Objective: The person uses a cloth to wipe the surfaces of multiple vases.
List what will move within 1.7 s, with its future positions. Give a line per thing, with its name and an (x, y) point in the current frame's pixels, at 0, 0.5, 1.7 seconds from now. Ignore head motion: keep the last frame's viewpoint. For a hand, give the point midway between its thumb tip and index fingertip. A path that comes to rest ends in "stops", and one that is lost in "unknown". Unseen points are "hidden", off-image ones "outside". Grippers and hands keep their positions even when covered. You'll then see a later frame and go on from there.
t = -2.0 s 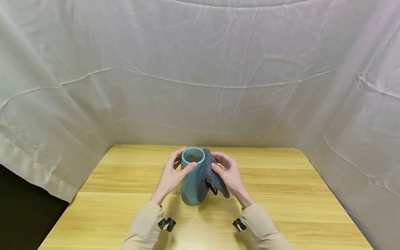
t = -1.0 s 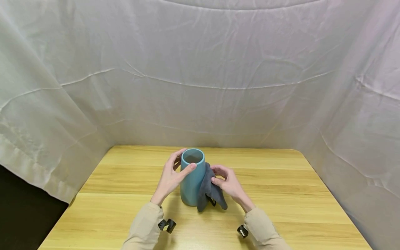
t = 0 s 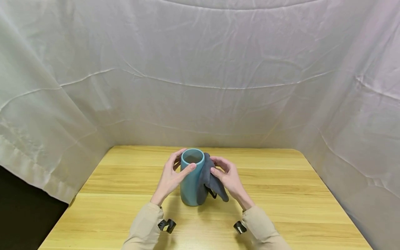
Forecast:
dark grey cloth: (211, 178) (209, 176) (210, 189)
right hand: (211, 164) (211, 160) (211, 175)

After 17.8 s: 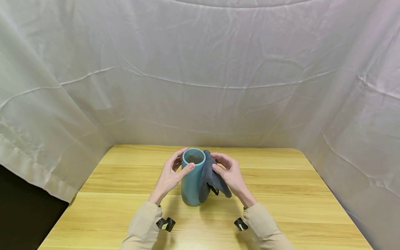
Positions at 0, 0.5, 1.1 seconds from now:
dark grey cloth: (212, 176) (211, 178) (212, 189)
right hand: (212, 160) (212, 163) (213, 174)

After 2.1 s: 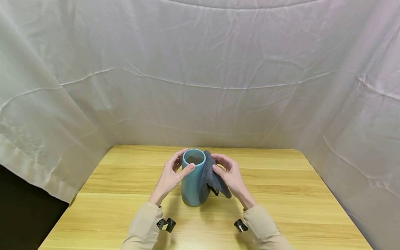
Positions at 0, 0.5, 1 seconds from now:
dark grey cloth: hidden (212, 176) (213, 185)

